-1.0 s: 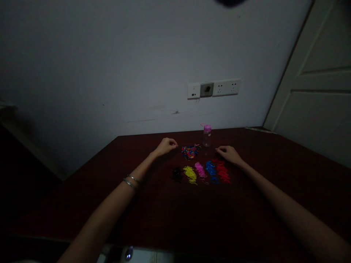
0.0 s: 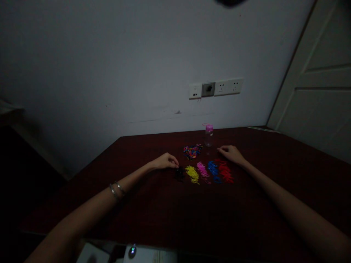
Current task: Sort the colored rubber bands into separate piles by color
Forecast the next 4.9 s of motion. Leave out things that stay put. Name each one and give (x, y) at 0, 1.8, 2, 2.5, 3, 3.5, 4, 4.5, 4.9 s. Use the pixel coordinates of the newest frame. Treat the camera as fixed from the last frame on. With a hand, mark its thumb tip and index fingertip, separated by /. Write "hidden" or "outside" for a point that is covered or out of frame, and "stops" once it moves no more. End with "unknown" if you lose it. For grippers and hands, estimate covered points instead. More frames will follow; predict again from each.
left hand: (178, 167)/(178, 167) (174, 140)/(175, 144) stops
right hand: (218, 149)/(218, 153) (218, 149)/(218, 153) (218, 150)/(218, 154) (210, 151)/(209, 153) (200, 151)/(200, 151) (200, 150)/(200, 152) (200, 150)/(200, 151) (201, 149)/(201, 151) (202, 147)/(203, 149)

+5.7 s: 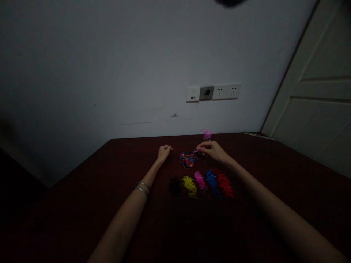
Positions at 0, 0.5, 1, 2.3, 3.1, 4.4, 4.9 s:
black rubber band: (196, 150) (183, 168) (177, 176) hidden hidden hidden hidden
black rubber band: hidden hidden hidden (181, 157) (179, 153) (171, 181) hidden
left hand: (171, 146)/(173, 150) (171, 147)/(173, 150) (171, 146)/(173, 150) (179, 159)/(180, 159) (177, 151)/(178, 152) (169, 180)/(170, 180) (171, 170)/(171, 169)
right hand: (198, 149)/(197, 151) (185, 166)/(185, 168) (181, 173)/(179, 172) (212, 151)/(212, 156) stops

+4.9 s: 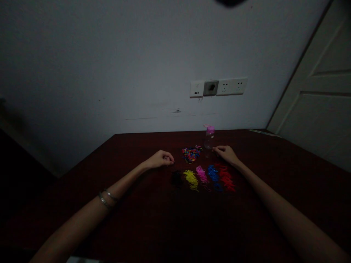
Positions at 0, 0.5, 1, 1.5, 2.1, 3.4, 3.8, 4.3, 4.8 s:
blue rubber band: hidden hidden hidden (193, 155) (192, 154) (211, 169) hidden hidden hidden
left hand: (173, 164)/(173, 163) (173, 144)/(172, 145) (171, 144)/(170, 145) (172, 145)/(171, 146) (172, 145)/(172, 146) (172, 146)/(172, 147) (175, 150)/(175, 151) (182, 158)/(182, 156) (180, 155)/(181, 155)
right hand: (214, 148)/(213, 153) (213, 151)/(211, 153) (202, 152)/(201, 152) (195, 157)/(193, 155) (194, 156)/(193, 155) (215, 171)/(213, 169) (221, 164)/(220, 164) (228, 160)/(227, 162) (229, 161)/(227, 162)

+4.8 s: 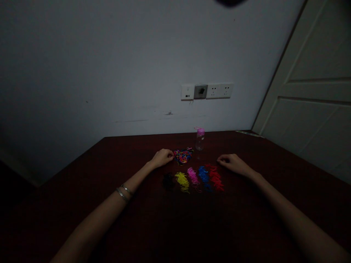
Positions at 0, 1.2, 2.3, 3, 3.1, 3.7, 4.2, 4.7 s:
red rubber band: (174, 157) (211, 166) hidden hidden hidden hidden hidden hidden
pink rubber band: hidden hidden hidden hidden hidden (187, 156) (187, 148) (190, 154)
left hand: (173, 157)/(174, 157) (209, 165)/(209, 165) (164, 145)/(163, 150) stops
right hand: (219, 161)/(217, 162) (218, 162)/(216, 162) (218, 161)/(216, 162) (191, 161)/(187, 161) (190, 162)/(187, 161) (189, 159)/(187, 158) (189, 149)/(188, 149) (193, 155)/(192, 155)

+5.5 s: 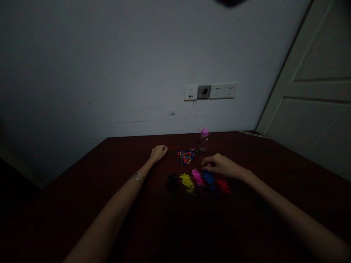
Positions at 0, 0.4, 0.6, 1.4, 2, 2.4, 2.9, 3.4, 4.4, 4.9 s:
blue rubber band: hidden hidden hidden (178, 158) (177, 153) (184, 150) (205, 166) hidden hidden hidden
left hand: (167, 148)/(166, 151) (167, 148)/(166, 151) (167, 148)/(166, 151) (176, 161)/(178, 160) (175, 153)/(176, 154) (183, 149)/(184, 149) (202, 165)/(204, 166) (193, 154)/(195, 153) (163, 145)/(165, 144) (164, 145)/(166, 144)
right hand: (206, 168)/(203, 168) (218, 157)/(217, 158) (219, 155)/(219, 157) (219, 156)/(218, 157) (219, 157)/(217, 158) (219, 157)/(218, 158) (219, 157)/(217, 158) (219, 158)/(218, 159) (212, 157)/(210, 158) (197, 157)/(195, 156)

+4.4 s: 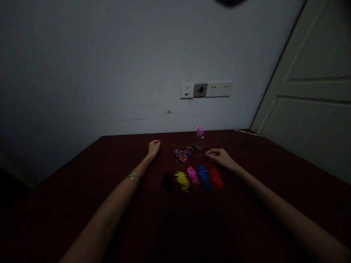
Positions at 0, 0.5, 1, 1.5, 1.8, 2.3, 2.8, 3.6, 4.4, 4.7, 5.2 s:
red rubber band: hidden (191, 153) (192, 151) (194, 139) (198, 145) (214, 165) hidden hidden hidden hidden hidden
left hand: (159, 144)/(161, 142) (160, 144)/(163, 143) (160, 144)/(162, 143) (160, 144)/(162, 143) (160, 144)/(162, 143) (160, 144)/(162, 143) (162, 145)/(164, 145) (176, 150)/(175, 151) (175, 145)/(175, 144) stops
right hand: (207, 155)/(206, 156) (193, 155)/(191, 154) (194, 152)/(193, 152) (198, 140)/(196, 141) (202, 147)/(200, 147) (216, 165)/(214, 165) (220, 160)/(218, 161) stops

